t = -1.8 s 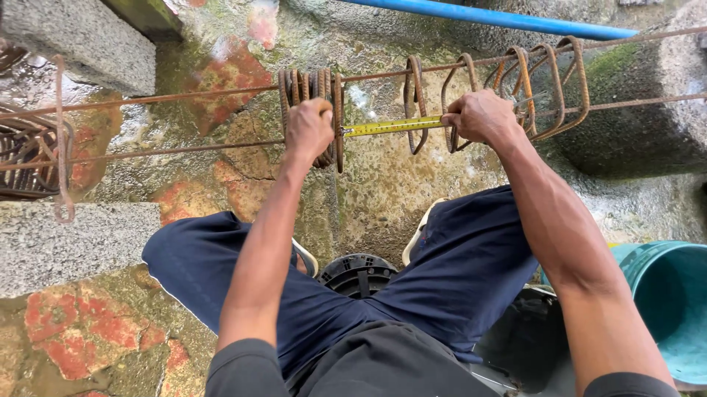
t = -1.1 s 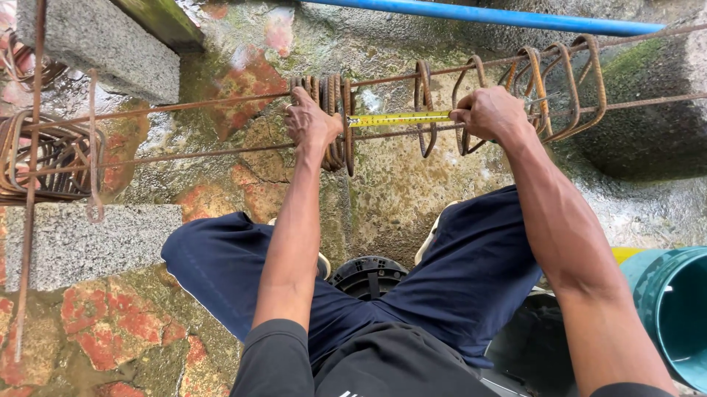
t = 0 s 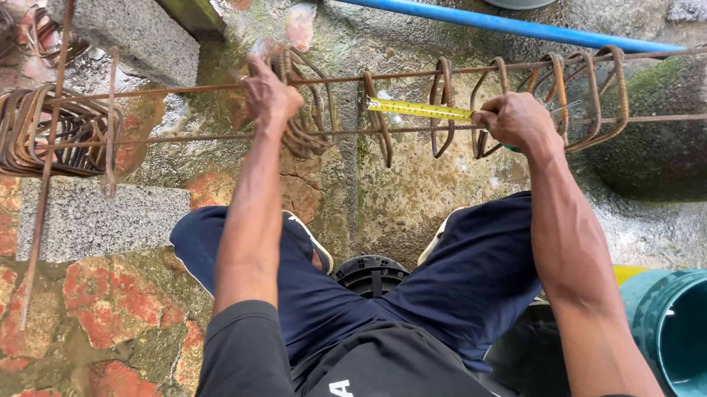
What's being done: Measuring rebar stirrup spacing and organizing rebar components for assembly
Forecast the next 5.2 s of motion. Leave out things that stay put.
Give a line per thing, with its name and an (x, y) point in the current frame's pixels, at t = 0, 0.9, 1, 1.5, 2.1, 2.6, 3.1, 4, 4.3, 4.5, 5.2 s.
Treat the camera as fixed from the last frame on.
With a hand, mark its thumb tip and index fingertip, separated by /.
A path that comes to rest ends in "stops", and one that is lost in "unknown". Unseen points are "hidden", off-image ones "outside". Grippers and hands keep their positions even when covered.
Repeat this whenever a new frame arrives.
yellow tape measure: (437, 111) (466, 102) (464, 108) (437, 131) (437, 136) (442, 131) stops
bunch of rusty rebar stirrups: (300, 104) (209, 114) (213, 117) (206, 121) stops
left hand: (278, 100)/(257, 67) (186, 120)/(161, 82) (201, 121)/(160, 84) (354, 118)/(360, 125) (375, 112)/(373, 112) (370, 112)/(370, 106) (366, 114)/(367, 108) (371, 109)/(372, 104) (369, 112)/(368, 108) (373, 117)/(371, 120) (373, 120)/(373, 116)
right hand: (473, 114)/(478, 118) (504, 108)/(504, 113) (499, 114)/(501, 116) (479, 130)/(475, 132) (477, 132)/(476, 135) (480, 128)/(478, 131) (483, 130)/(483, 132) (480, 129)/(479, 131) (484, 127)/(482, 130) (482, 131)/(481, 132) (483, 132)/(479, 135)

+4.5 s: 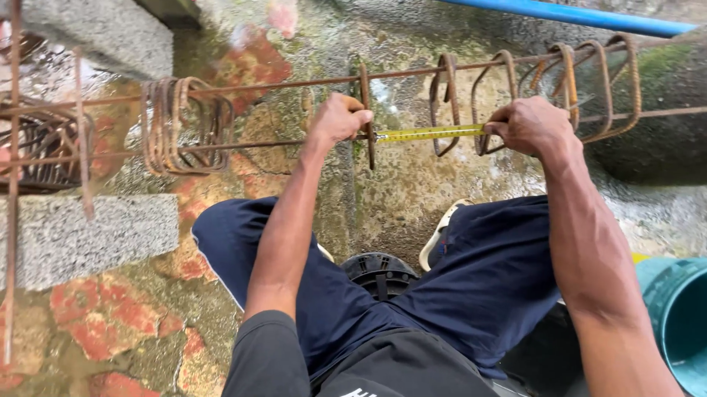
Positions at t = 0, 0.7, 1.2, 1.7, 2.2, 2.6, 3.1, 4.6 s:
yellow tape measure: (444, 132) (446, 131) (445, 131) (443, 132) (443, 131) (444, 132) (493, 68) (308, 205)
left hand: (370, 116)/(368, 118) (370, 118)/(370, 113) (372, 115)/(371, 111) (369, 113)/(370, 113) (356, 122)/(359, 120) (365, 118)/(367, 117) (298, 96)/(298, 92) (166, 208)/(171, 199)
right hand: (489, 129)/(487, 129) (489, 129)/(485, 131) (489, 127)/(486, 132) (486, 127)/(483, 130) (484, 127)/(482, 128) (484, 129)/(482, 129) (545, 86)/(541, 89) (416, 215)/(426, 210)

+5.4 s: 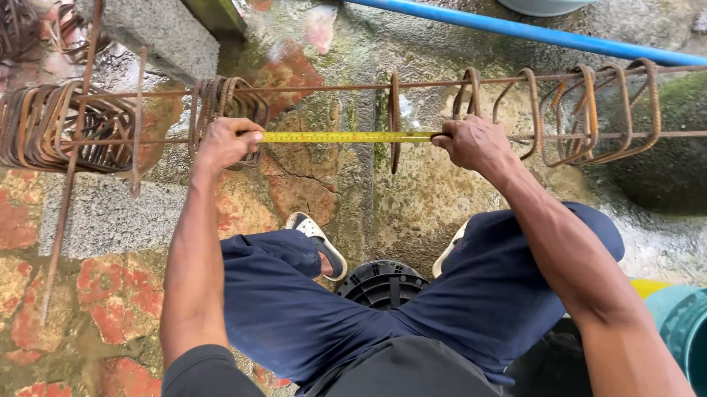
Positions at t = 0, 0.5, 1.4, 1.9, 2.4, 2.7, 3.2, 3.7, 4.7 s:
yellow tape measure: (353, 137) (371, 140) (375, 140) (374, 139) (375, 135) stops
rusty rebar stirrup: hidden hidden hidden hidden (276, 107) (305, 123) (310, 114) (306, 117) (314, 117)
left hand: (259, 139)/(262, 132) (304, 138)/(305, 135) (212, 130)/(202, 123) (222, 126)/(210, 118) (269, 110)/(260, 104) (295, 114)/(294, 105) (304, 122)/(303, 110) (303, 127)/(303, 111) (301, 130)/(302, 112)
right hand: (436, 138)/(445, 141) (418, 138)/(429, 148) (417, 135)/(427, 147) (422, 137)/(430, 149) (424, 140)/(432, 150) (423, 137)/(432, 152) (425, 134)/(434, 147) (424, 132)/(426, 139) (422, 132)/(427, 140)

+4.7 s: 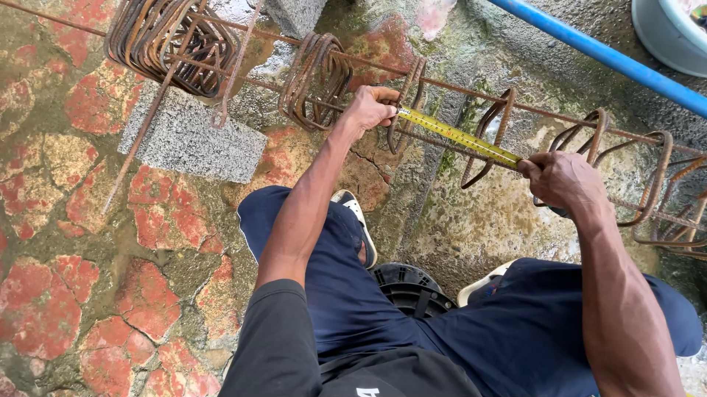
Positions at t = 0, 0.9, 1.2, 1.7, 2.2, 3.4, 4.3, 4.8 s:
yellow tape measure: (473, 143) (473, 144) (472, 144) (471, 143) (472, 143) (486, 128) (633, 276) (585, 151)
bunch of rusty rebar stirrups: (315, 83) (315, 83) (315, 83) (315, 83) (315, 83) (316, 73) (330, 89) (337, 93)
left hand: (391, 114)/(398, 96) (392, 113)/(398, 95) (393, 113)/(398, 96) (392, 112)/(397, 95) (392, 112)/(395, 95) (317, 84)/(309, 73) (324, 85)/(313, 83) (357, 83)/(326, 78)
right hand: (524, 160)/(523, 170) (525, 161)/(524, 174) (525, 161)/(524, 174) (525, 162)/(523, 175) (526, 161)/(522, 171) (534, 183)/(543, 211) (625, 327)/(604, 333) (590, 212)/(574, 222)

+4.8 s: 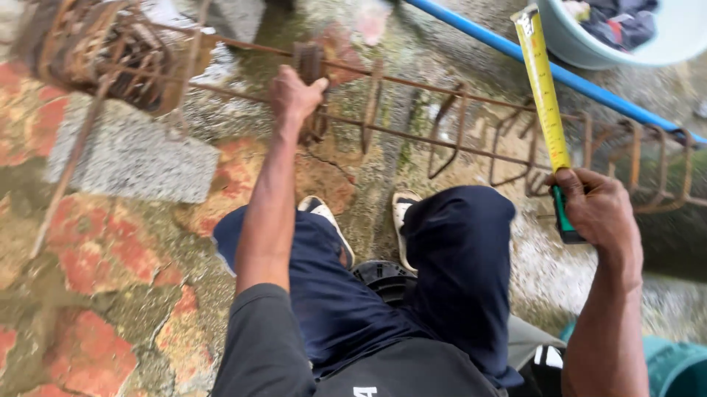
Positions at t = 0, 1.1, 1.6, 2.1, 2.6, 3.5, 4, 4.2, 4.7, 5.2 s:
yellow tape measure: (550, 121) (354, 72) (351, 79) (354, 76) (355, 76) (363, 80) (375, 85) (367, 82) (371, 81) (372, 67)
rusty rebar stirrup: hidden (245, 53) (221, 58) (219, 66) stops
short hooked metal rod: (196, 62) (196, 62) (196, 62) (195, 64) (193, 51) (197, 62) (203, 54) (201, 61) (194, 59) (252, 50)
left hand: (326, 80)/(293, 78) (228, 61)/(232, 48) (204, 67)/(209, 56) (218, 64)/(211, 59) (192, 62)/(186, 63) (219, 61)/(206, 58) (213, 61)/(204, 59) (215, 62)/(205, 56) (203, 55)/(189, 50) (256, 61)/(258, 61)
right hand: (562, 172)/(549, 183) (402, 101)/(400, 112) (402, 108)/(401, 121) (403, 107)/(403, 119) (407, 106)/(406, 119) (417, 114)/(416, 127) (419, 112)/(419, 127) (416, 112)/(411, 122) (419, 108)/(414, 119) (417, 99)/(416, 113)

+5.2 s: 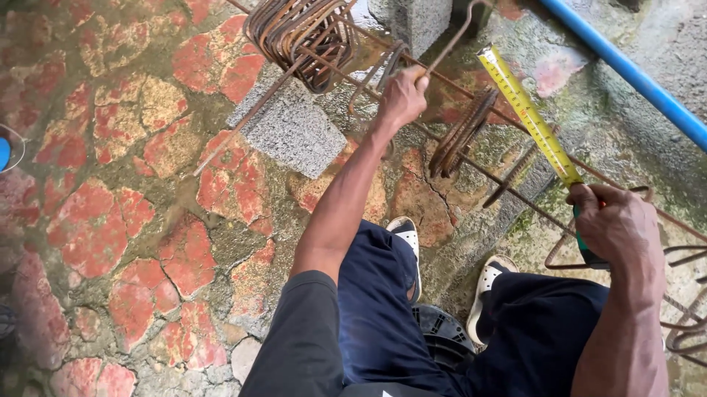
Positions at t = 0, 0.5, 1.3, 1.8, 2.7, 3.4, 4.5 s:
yellow tape measure: (541, 135) (544, 135) (502, 117) (513, 139) (488, 73) (479, 90) (495, 102)
short hooked metal rod: (425, 75) (273, 92) (301, 155) (326, 168) (361, 60) (372, 68) (386, 56)
left hand: (422, 85)/(424, 86) (277, 90)/(283, 86) (288, 190)/(292, 192) (302, 210)/(305, 217) (340, 85)/(343, 86) (347, 89)/(356, 81) (358, 74)/(368, 69)
right hand: (579, 188)/(568, 199) (584, 191)/(574, 203) (530, 177)/(514, 190) (528, 180)/(511, 197) (522, 117)/(518, 138) (523, 130)/(511, 138) (539, 137)/(527, 152)

